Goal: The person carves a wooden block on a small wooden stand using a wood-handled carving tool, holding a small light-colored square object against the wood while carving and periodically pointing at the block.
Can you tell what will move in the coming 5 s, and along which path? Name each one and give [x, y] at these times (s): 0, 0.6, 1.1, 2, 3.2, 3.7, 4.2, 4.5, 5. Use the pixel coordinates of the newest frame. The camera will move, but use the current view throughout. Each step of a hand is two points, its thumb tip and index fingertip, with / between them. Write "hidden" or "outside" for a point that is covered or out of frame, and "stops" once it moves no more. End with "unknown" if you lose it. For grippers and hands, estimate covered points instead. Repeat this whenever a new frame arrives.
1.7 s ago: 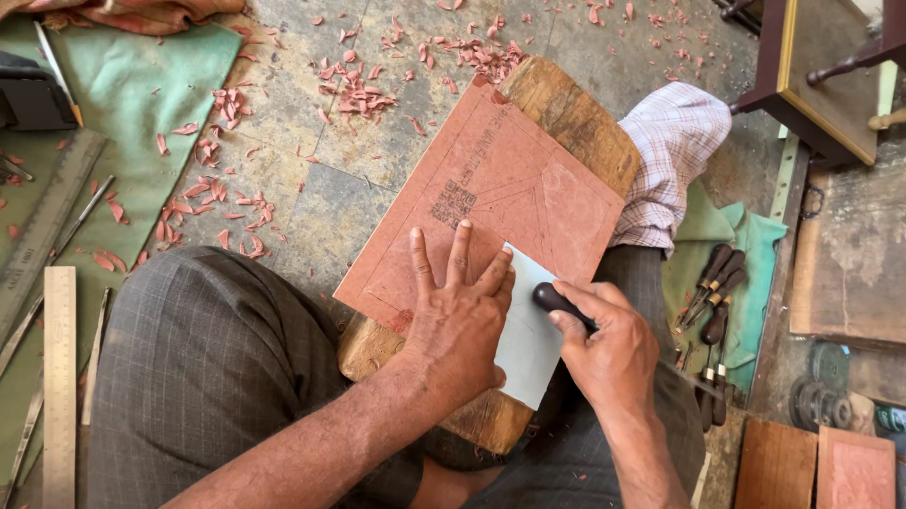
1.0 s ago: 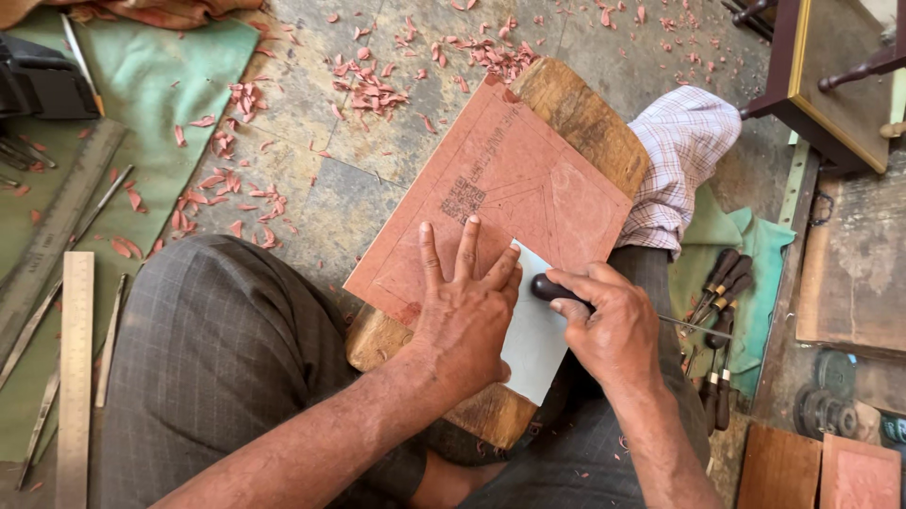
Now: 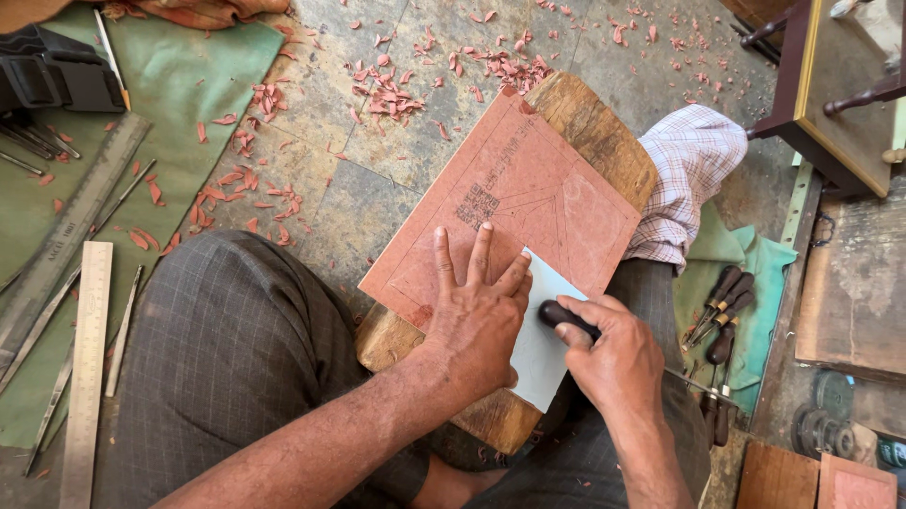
carving tool with dark wooden handle: [578, 324] [616, 343] [593, 338] [589, 305] [582, 301] [582, 306] [608, 303] [597, 315] [606, 318]
left hand: [502, 383]/[519, 270] [503, 388]/[520, 272] [500, 356]/[509, 297] [506, 366]/[510, 303] [511, 357]/[513, 302] [512, 354]/[515, 303] [520, 349]/[524, 297] [511, 357]/[515, 304] [515, 357]/[516, 305]
right hand: [561, 330]/[563, 301] [597, 337]/[611, 308] [582, 333]/[596, 309] [578, 309]/[578, 282] [577, 311]/[573, 283] [571, 310]/[570, 283] [593, 301]/[600, 281] [580, 312]/[586, 288] [600, 321]/[595, 297]

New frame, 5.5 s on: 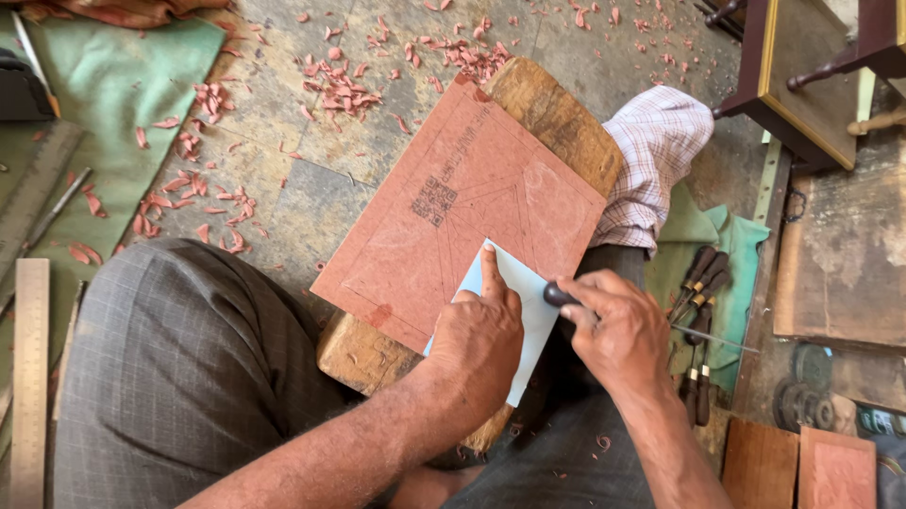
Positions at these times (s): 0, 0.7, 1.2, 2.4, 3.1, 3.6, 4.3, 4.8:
carving tool with dark wooden handle: [569, 298] [563, 285] [603, 290] [566, 288] [576, 298] [567, 317] [554, 328] [569, 329]
right hand: [565, 310]/[559, 284] [559, 294]/[552, 275] [589, 292]/[590, 265] [572, 296]/[561, 274] [564, 303]/[564, 278] [558, 319]/[559, 299] [544, 325]/[547, 309] [557, 327]/[560, 304]

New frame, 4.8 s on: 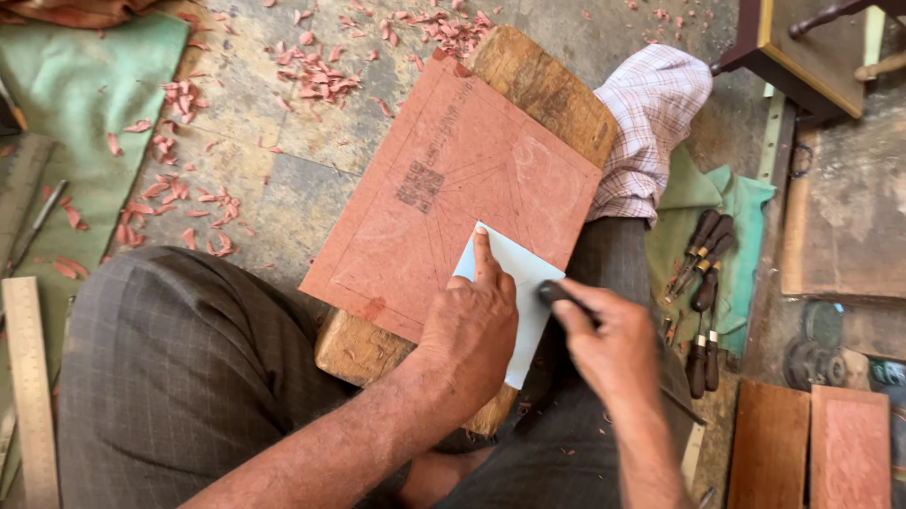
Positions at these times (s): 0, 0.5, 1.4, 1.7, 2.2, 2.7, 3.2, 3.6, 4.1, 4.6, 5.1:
carving tool with dark wooden handle: [572, 304] [547, 302] [530, 293] [532, 302] [541, 307] [546, 316] [552, 320] [547, 344] [532, 342] [530, 365] [515, 349]
left hand: [484, 331]/[481, 279] [461, 334]/[477, 272] [452, 334]/[471, 271] [459, 328]/[473, 263] [454, 330]/[474, 268] [456, 336]/[478, 264] [455, 333]/[470, 274] [458, 355]/[477, 270] [458, 337]/[478, 261] [455, 333]/[474, 262] [459, 329]/[478, 257]
right hand: [559, 303]/[561, 279] [555, 310]/[537, 300] [558, 296]/[526, 291] [567, 313]/[529, 295] [565, 310]/[532, 305] [552, 332]/[538, 307] [554, 332]/[548, 307] [545, 353]/[547, 323] [537, 356]/[526, 330] [538, 375]/[523, 351] [540, 363]/[509, 335]

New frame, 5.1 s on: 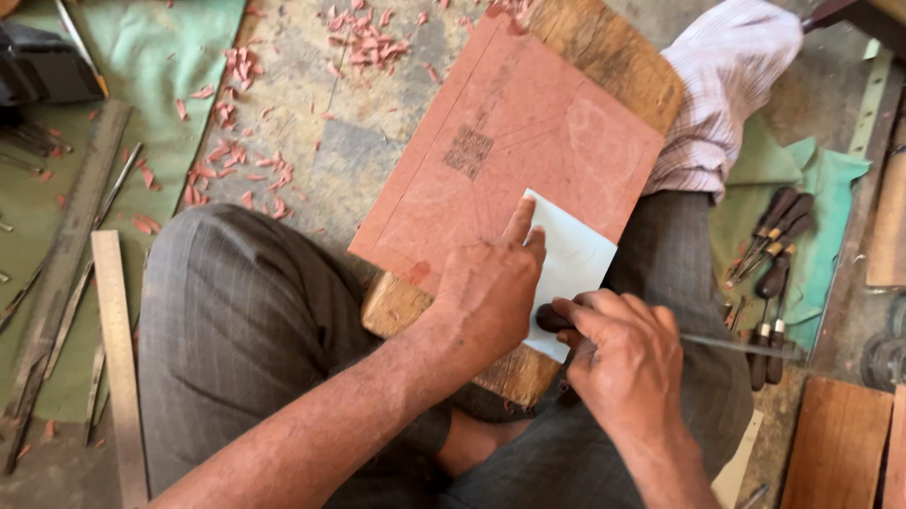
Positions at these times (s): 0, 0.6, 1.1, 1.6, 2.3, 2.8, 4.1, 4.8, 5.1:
carving tool with dark wooden handle: [563, 320] [556, 297] [578, 295] [551, 418] [531, 444] [531, 441] [537, 443] [541, 440] [541, 437]
left hand: [506, 297]/[528, 225] [508, 299]/[521, 228] [499, 308]/[516, 241] [500, 320]/[523, 239] [515, 390]/[531, 336] [505, 414]/[522, 347] [491, 420]/[521, 352] [507, 417]/[540, 355] [516, 417]/[549, 361]
right hand: [590, 335]/[557, 305] [574, 307]/[545, 294] [597, 299]/[575, 294] [565, 423]/[555, 404] [558, 458]/[541, 427] [558, 457]/[547, 435] [569, 456]/[580, 452] [569, 438]/[573, 447] [570, 438]/[575, 449]

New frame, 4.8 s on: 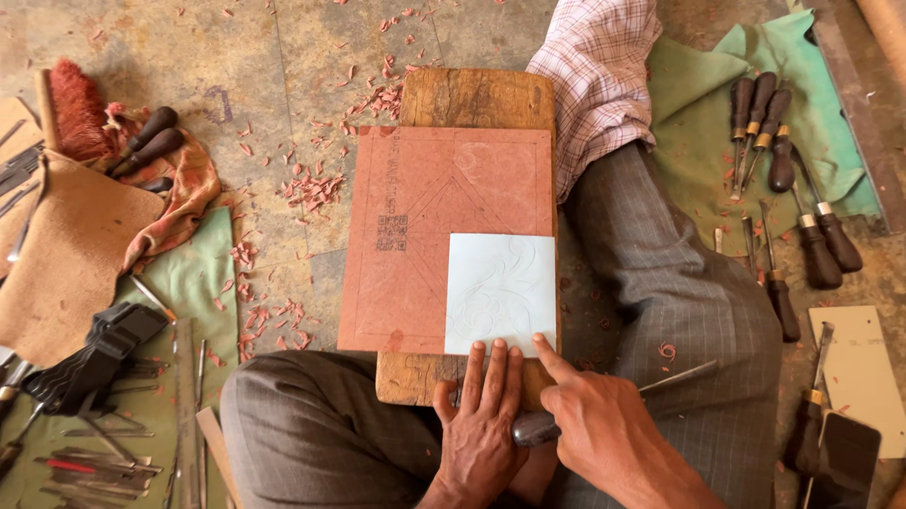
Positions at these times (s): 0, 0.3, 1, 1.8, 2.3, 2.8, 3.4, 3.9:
left hand: [522, 418]/[511, 353] [531, 414]/[522, 354] [481, 348]/[510, 310] [474, 353]/[498, 290] [461, 335]/[493, 293] [497, 312]/[499, 272] [500, 322]/[507, 265] [491, 305]/[517, 265]
right hand: [572, 413]/[573, 420] [575, 412]/[577, 420] [565, 411]/[559, 401] [557, 440]/[542, 417] [567, 437]/[548, 417] [551, 414]/[562, 417] [537, 406]/[559, 414] [570, 423]/[571, 403]

